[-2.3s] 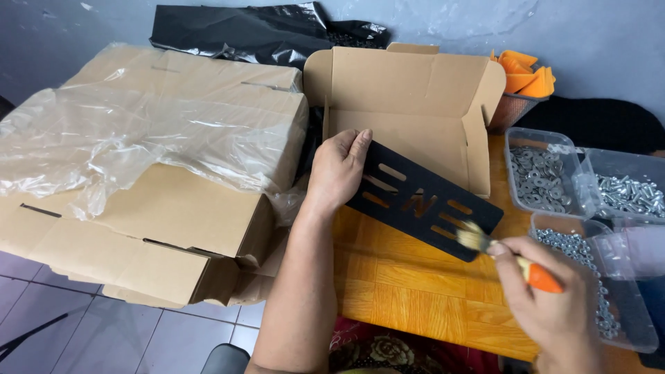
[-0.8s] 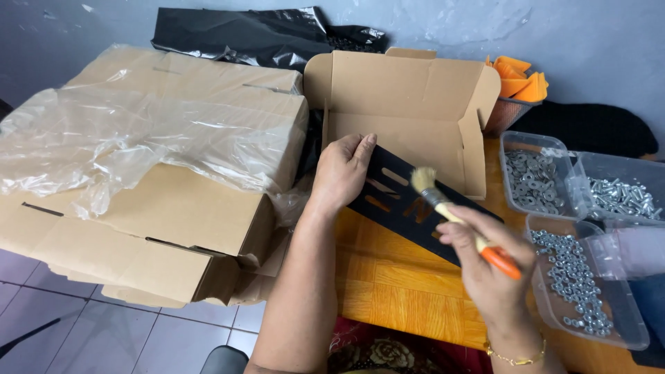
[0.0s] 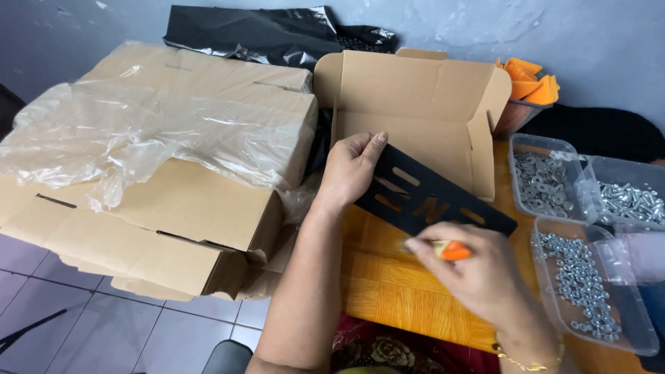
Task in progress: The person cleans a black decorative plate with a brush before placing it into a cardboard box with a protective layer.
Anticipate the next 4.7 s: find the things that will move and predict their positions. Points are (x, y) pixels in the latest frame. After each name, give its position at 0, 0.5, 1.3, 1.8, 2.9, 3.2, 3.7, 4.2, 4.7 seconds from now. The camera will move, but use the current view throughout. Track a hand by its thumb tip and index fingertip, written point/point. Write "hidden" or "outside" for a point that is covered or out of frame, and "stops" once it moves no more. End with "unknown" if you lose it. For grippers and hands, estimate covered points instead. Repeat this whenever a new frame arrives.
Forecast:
black slotted plate with N cutout and brown back: (431, 208) (426, 204) (433, 218) (418, 191) (417, 215) (418, 220) (420, 226) (420, 223) (418, 219)
paintbrush with orange-tipped wooden handle: (439, 248) (556, 271) (495, 236) (445, 249) (517, 228) (438, 173) (464, 179) (446, 191) (429, 205)
left hand: (384, 135)/(363, 162) (377, 132)/(360, 162) (416, 171)/(382, 178) (372, 145)/(391, 117) (348, 114)/(422, 121) (353, 115)/(431, 127) (357, 113)/(420, 117) (342, 117)/(432, 120) (347, 116)/(427, 121)
right hand: (413, 249)/(417, 244) (540, 259)/(546, 270) (463, 253)/(475, 219) (424, 243)/(438, 238) (492, 237)/(499, 211) (428, 199)/(431, 164) (452, 202)/(451, 171) (433, 203)/(437, 177) (409, 215)/(405, 186)

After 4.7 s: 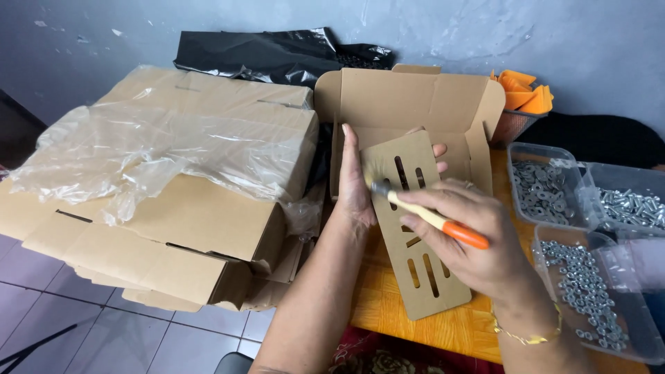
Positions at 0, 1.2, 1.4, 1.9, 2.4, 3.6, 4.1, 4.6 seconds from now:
black slotted plate with N cutout and brown back: (416, 225) (413, 223) (415, 229) (410, 219) (408, 215) stops
paintbrush with orange-tipped wooden handle: (423, 211) (454, 264) (438, 205) (457, 259) (467, 255) (470, 291) (488, 290) (505, 276)
left hand: (345, 129)/(422, 132) (350, 127)/(418, 130) (355, 126)/(429, 135) (344, 128)/(411, 128) (339, 130)/(400, 125) (335, 128)/(397, 122) stops
right hand: (404, 220)/(400, 193) (445, 279)/(431, 265) (429, 228)/(421, 195) (444, 266)/(437, 250) (455, 261)/(451, 248) (456, 307)/(455, 277) (478, 292)/(478, 293) (488, 285)/(489, 263)

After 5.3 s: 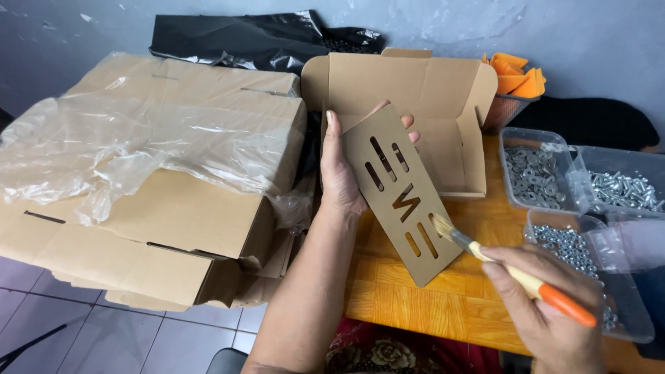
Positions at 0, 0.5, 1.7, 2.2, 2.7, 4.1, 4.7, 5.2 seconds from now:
black slotted plate with N cutout and brown back: (405, 199) (406, 199) (401, 201) (399, 196) (389, 166) (401, 187) (443, 178) (441, 193)
paintbrush with orange-tipped wooden handle: (507, 268) (452, 285) (472, 272) (488, 279) (478, 293) (573, 251) (535, 242) (610, 273)
left hand: (328, 115)/(386, 107) (331, 116)/(389, 107) (336, 114)/(388, 106) (323, 114)/(375, 103) (276, 127)/(331, 93) (304, 122)/(352, 99) (327, 117)/(362, 109) (376, 156)/(379, 153)
right hand: (491, 276)/(490, 254) (435, 296)/(434, 268) (473, 293)/(456, 272) (492, 298)/(478, 277) (476, 304)/(454, 287) (564, 233)/(558, 231) (502, 229)/(518, 232) (603, 248)/(587, 231)

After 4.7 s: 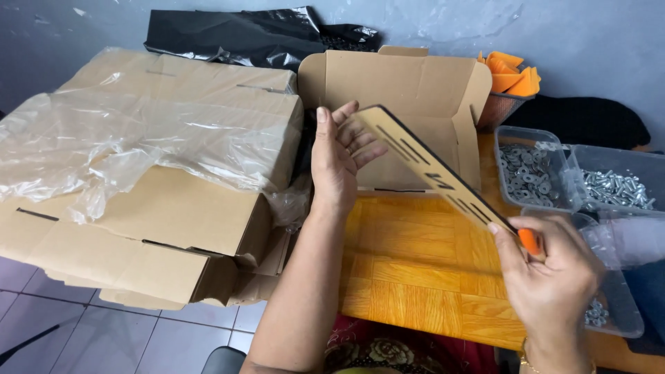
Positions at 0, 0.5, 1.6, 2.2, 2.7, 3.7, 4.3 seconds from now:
black slotted plate with N cutout and brown back: (436, 175) (435, 189) (424, 150) (395, 148) (388, 145) (398, 155) (413, 175)
paintbrush with orange-tipped wooden handle: (526, 237) (596, 266) (592, 284) (576, 292) stops
open cardboard mailer box: (396, 124) (396, 124) (396, 124) (396, 124) (396, 124) (413, 182) (418, 188)
left hand: (320, 114)/(356, 106) (370, 154)/(373, 150) (336, 138)/(346, 117) (318, 135)/(320, 124) (314, 138)/(297, 104) (318, 145)/(306, 104) (336, 157)/(329, 115)
right hand: (494, 225)/(509, 227) (591, 241)/(576, 225) (586, 301)/(587, 274) (469, 227)/(484, 184) (477, 174)/(471, 141) (472, 262)/(482, 199) (489, 208)/(508, 169)

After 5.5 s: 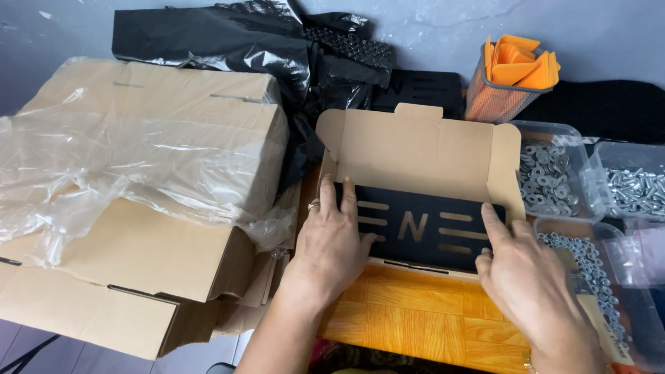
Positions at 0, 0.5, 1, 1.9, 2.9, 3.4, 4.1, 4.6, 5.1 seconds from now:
black slotted plate with N cutout and brown back: (414, 225) (413, 234) (413, 235) (414, 241) stops
left hand: (374, 235)/(345, 178) (388, 246)/(365, 217) (375, 246)/(368, 216) (415, 288)/(393, 228) (412, 291)/(401, 237) (376, 192)/(349, 174) (376, 190)/(323, 158) (353, 166)/(322, 157) (373, 160)/(323, 144)
right hand: (481, 254)/(486, 205) (470, 252)/(476, 235) (447, 254)/(445, 232) (415, 292)/(430, 227) (424, 292)/(432, 233) (483, 217)/(520, 195) (499, 235)/(504, 211) (501, 242)/(502, 215) (492, 238)/(502, 212)

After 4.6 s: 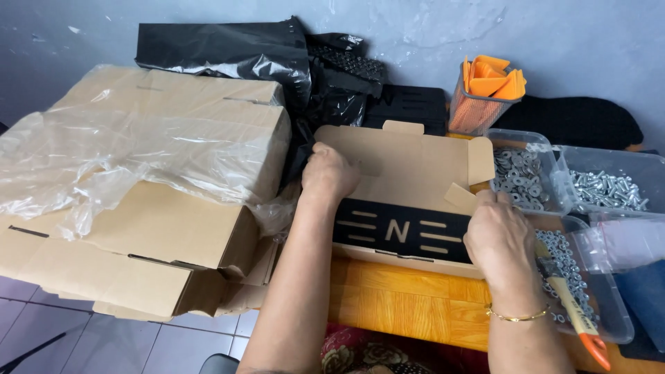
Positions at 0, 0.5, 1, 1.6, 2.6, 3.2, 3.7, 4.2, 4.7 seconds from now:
black slotted plate with N cutout and brown back: (397, 232) (397, 232) (397, 232) (397, 232) (406, 203) (405, 212) (404, 194) stops
open cardboard mailer box: (402, 202) (404, 199) (405, 198) (404, 197) (408, 164) (404, 174) (404, 160) stops
left hand: (350, 164)/(321, 157) (368, 157)/(323, 145) (361, 176)/(326, 149) (348, 188)/(338, 180) (330, 150)/(337, 143) (331, 165)/(335, 160) (342, 136)/(335, 133) (330, 147)/(323, 132) (385, 144)/(383, 146)
right hand: (482, 233)/(483, 209) (474, 229)/(482, 206) (471, 199)/(492, 176) (495, 174)/(494, 167) (494, 149)/(499, 141) (493, 163)/(490, 154) (496, 148)/(498, 148) (484, 147)/(492, 152) (549, 129)/(546, 135)

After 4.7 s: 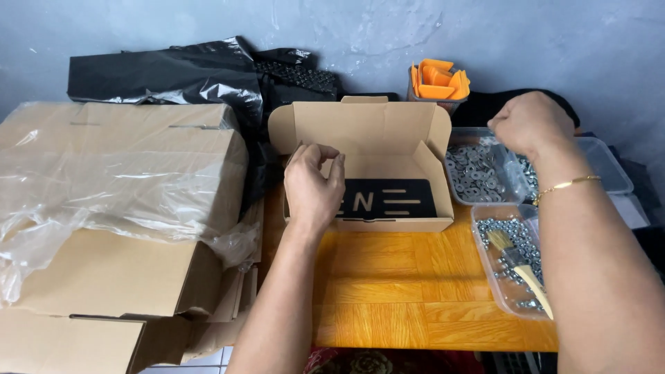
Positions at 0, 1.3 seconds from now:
left hand: (338, 157)/(336, 159) (371, 181)/(363, 178)
right hand: (494, 124)/(491, 131) (453, 114)/(478, 116)

